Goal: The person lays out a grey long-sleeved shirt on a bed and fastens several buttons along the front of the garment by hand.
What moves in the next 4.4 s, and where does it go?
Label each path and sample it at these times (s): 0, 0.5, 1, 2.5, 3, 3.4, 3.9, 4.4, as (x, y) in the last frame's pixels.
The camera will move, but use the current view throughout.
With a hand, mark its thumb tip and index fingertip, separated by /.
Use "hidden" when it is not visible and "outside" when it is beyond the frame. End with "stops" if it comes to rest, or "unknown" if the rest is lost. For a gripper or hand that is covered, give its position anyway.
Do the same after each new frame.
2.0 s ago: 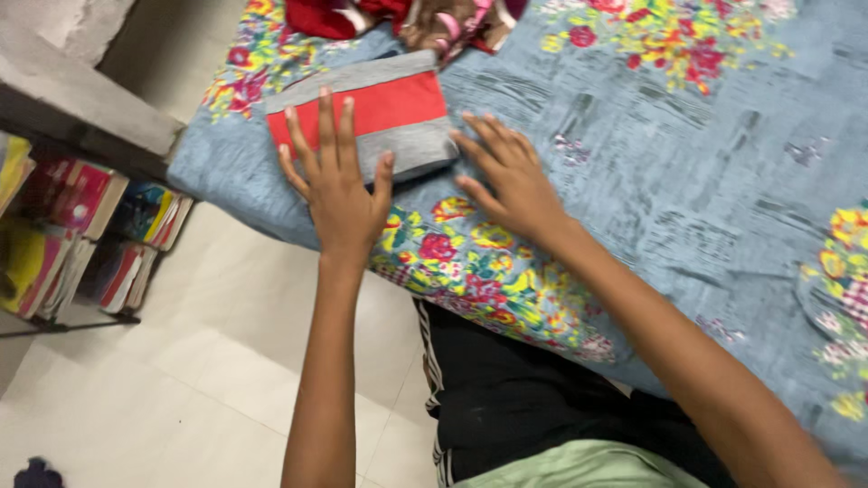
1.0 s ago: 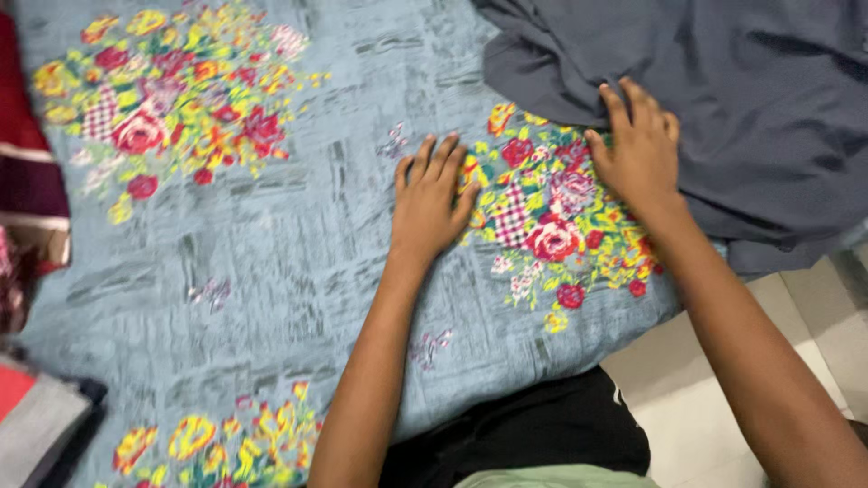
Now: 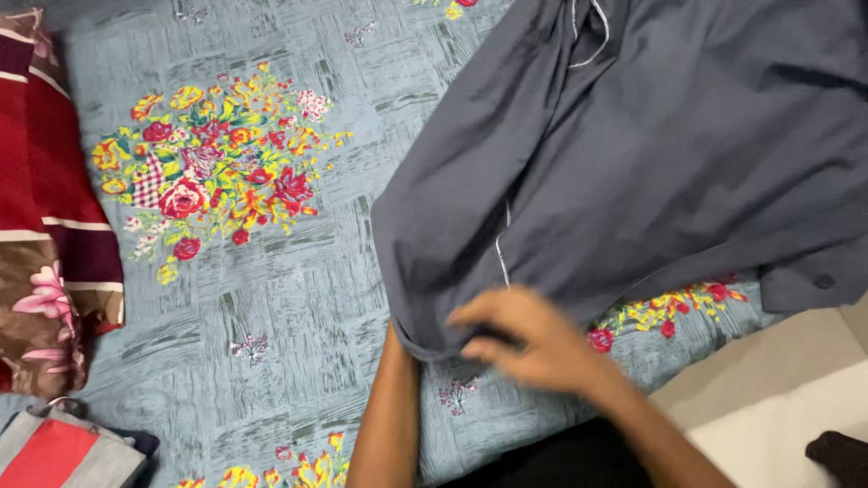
grey long-sleeved shirt: (637, 156) (639, 157) (642, 177) (633, 235) (601, 225) (595, 280) (523, 335) (529, 343)
left hand: (447, 249)/(451, 225) (443, 238)/(447, 216) (447, 240)/(449, 216) (445, 253)/(442, 222) (418, 244)/(407, 210) (368, 269)/(343, 230) (276, 449)/(255, 438) (412, 268)/(384, 230)
right hand: (471, 350)/(461, 320) (613, 157)/(624, 155) (590, 222)/(591, 226) (513, 328)/(515, 304) (577, 233)/(585, 223) (668, 203)/(660, 207) (592, 313)/(592, 319) (539, 187)/(570, 136)

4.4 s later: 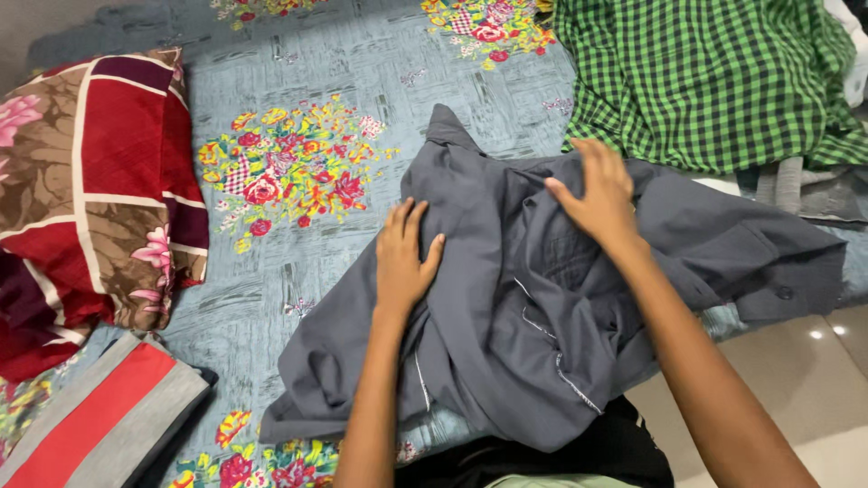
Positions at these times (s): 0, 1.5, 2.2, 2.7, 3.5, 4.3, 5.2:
grey long-sleeved shirt: (529, 285) (525, 309) (529, 317) (528, 326) (540, 336) (541, 327) (450, 250)
left hand: (441, 235)/(421, 202) (469, 243)/(488, 199) (422, 333)/(408, 300) (439, 341)/(442, 295) (401, 349)/(400, 319) (452, 378)/(441, 341) (203, 82)/(184, 71)
right hand: (550, 182)/(577, 142) (636, 324)/(628, 273) (631, 311)/(639, 285) (648, 296)/(648, 289) (722, 306)/(701, 276) (660, 262)/(661, 246) (521, 5)/outside

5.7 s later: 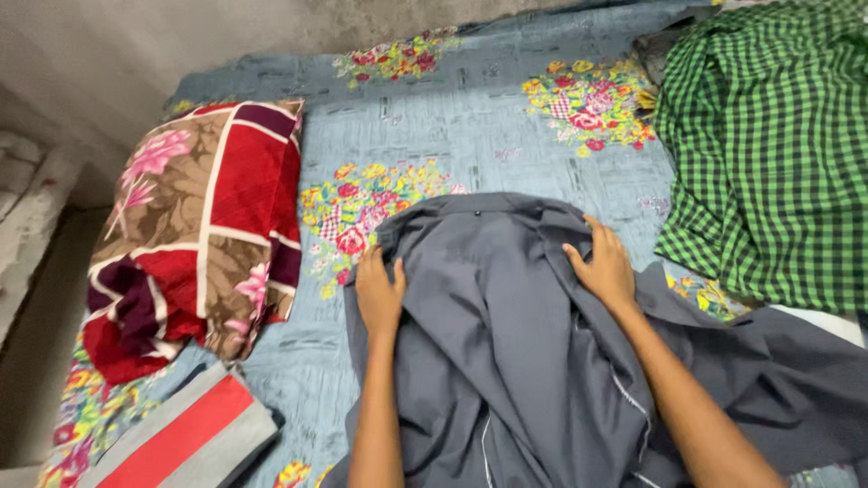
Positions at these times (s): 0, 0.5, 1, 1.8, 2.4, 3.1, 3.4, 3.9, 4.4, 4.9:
grey long-sleeved shirt: (509, 359) (508, 331) (491, 308) (486, 315) (497, 304) (498, 292) (503, 267) (498, 276) (490, 276) (492, 288)
left hand: (397, 257)/(374, 245) (392, 248)/(382, 241) (401, 246)/(389, 237) (398, 239)/(384, 223) (382, 162)/(373, 167) (399, 194)/(399, 192) (374, 195)/(374, 189) (392, 189)/(377, 176) (392, 195)/(378, 184) (385, 212)/(380, 210)
right hand: (565, 247)/(589, 216) (596, 217)/(595, 220) (545, 214)/(544, 197) (527, 249)/(518, 245) (574, 191)/(573, 183) (592, 190)/(598, 191) (590, 80)/(598, 92) (559, 190)/(569, 172) (565, 190)/(580, 185) (565, 192)/(581, 183)

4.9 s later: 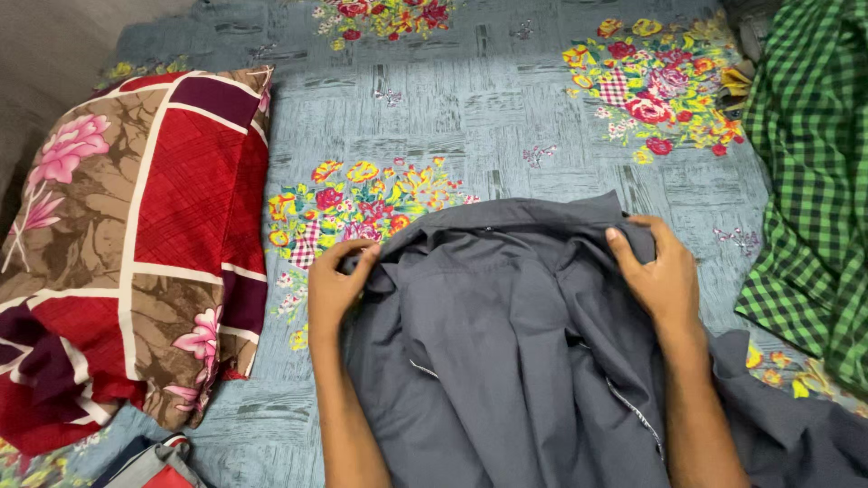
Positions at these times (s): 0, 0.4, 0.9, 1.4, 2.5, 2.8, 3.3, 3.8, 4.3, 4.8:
grey long-sleeved shirt: (509, 359) (507, 361) (508, 359) (510, 362) (532, 368) (522, 363) (513, 301) (502, 280) (504, 303) (513, 329)
left hand: (375, 253)/(369, 246) (378, 255)/(370, 247) (382, 243)/(373, 235) (376, 254)/(362, 234) (373, 229)/(361, 225) (379, 218)/(361, 225) (435, 177)/(415, 180) (364, 171)/(361, 184) (430, 186)/(413, 183) (485, 240)/(476, 221)
right hand: (610, 236)/(631, 221) (625, 237)/(635, 222) (626, 221)/(638, 200) (606, 248)/(618, 225) (685, 213)/(702, 220) (649, 204)/(664, 205) (552, 153)/(565, 148) (619, 139)/(637, 147) (566, 178)/(577, 176) (501, 238)/(510, 223)

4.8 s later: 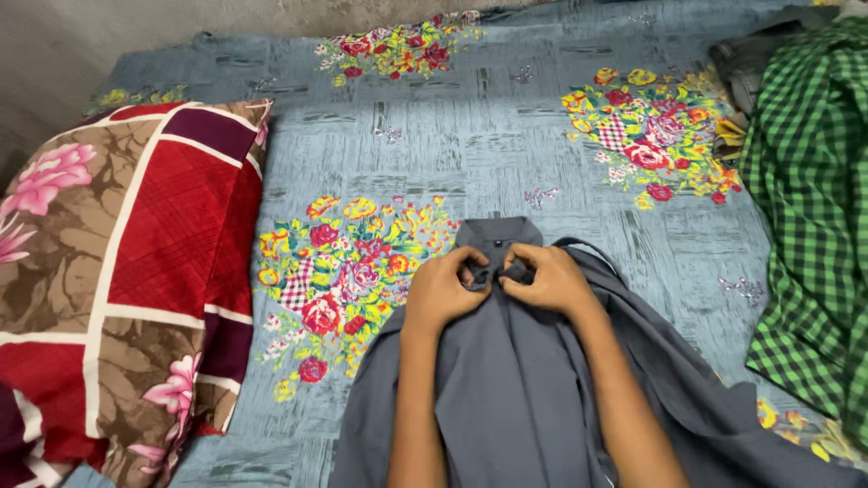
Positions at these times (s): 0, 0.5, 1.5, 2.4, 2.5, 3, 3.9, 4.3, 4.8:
grey long-sleeved shirt: (515, 380) (536, 427) (530, 408) (535, 428) stops
left hand: (488, 285)/(480, 265) (496, 299)/(484, 266) (491, 301)/(498, 287) (494, 302)/(503, 284) (495, 304)/(508, 288) (496, 304)/(502, 291) (496, 309)/(500, 295) stops
right hand: (504, 283)/(513, 267) (508, 295)/(517, 272) (521, 297)/(520, 283) (506, 312)/(517, 289) (506, 310)/(519, 289) (510, 310)/(521, 292) (513, 313)/(524, 297) (515, 314)/(523, 302) (515, 317)/(520, 306)

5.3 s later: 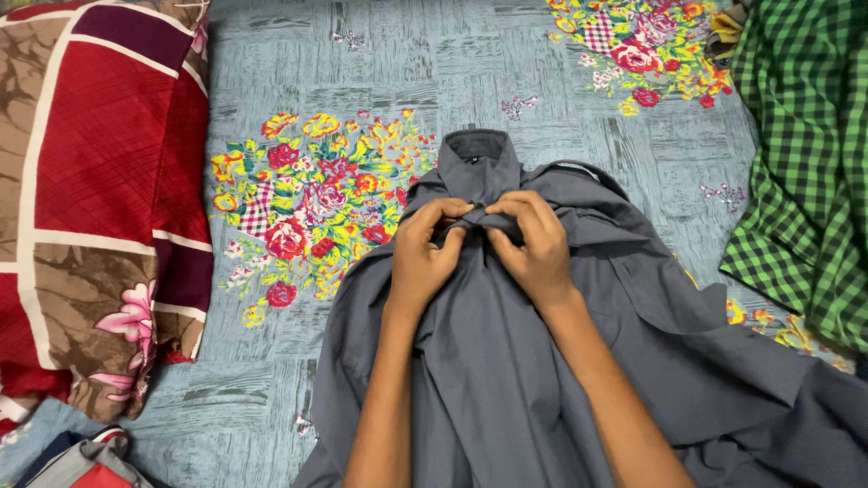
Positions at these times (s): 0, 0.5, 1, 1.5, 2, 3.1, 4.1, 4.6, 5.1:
grey long-sleeved shirt: (505, 343) (502, 344) (505, 343) (506, 343) (506, 345) (501, 353) (530, 405) (528, 411) (523, 403)
left hand: (461, 227)/(464, 211) (461, 229)/(464, 216) (484, 230)/(470, 213) (474, 231)/(467, 211) (483, 231)/(475, 218) (453, 224)/(446, 206) outside outside outside
right hand: (490, 228)/(494, 206) (494, 220)/(492, 203) (496, 225)/(498, 212) (496, 228)/(494, 213) (498, 225)/(502, 216) (495, 227)/(501, 212) outside/(680, 471) outside outside

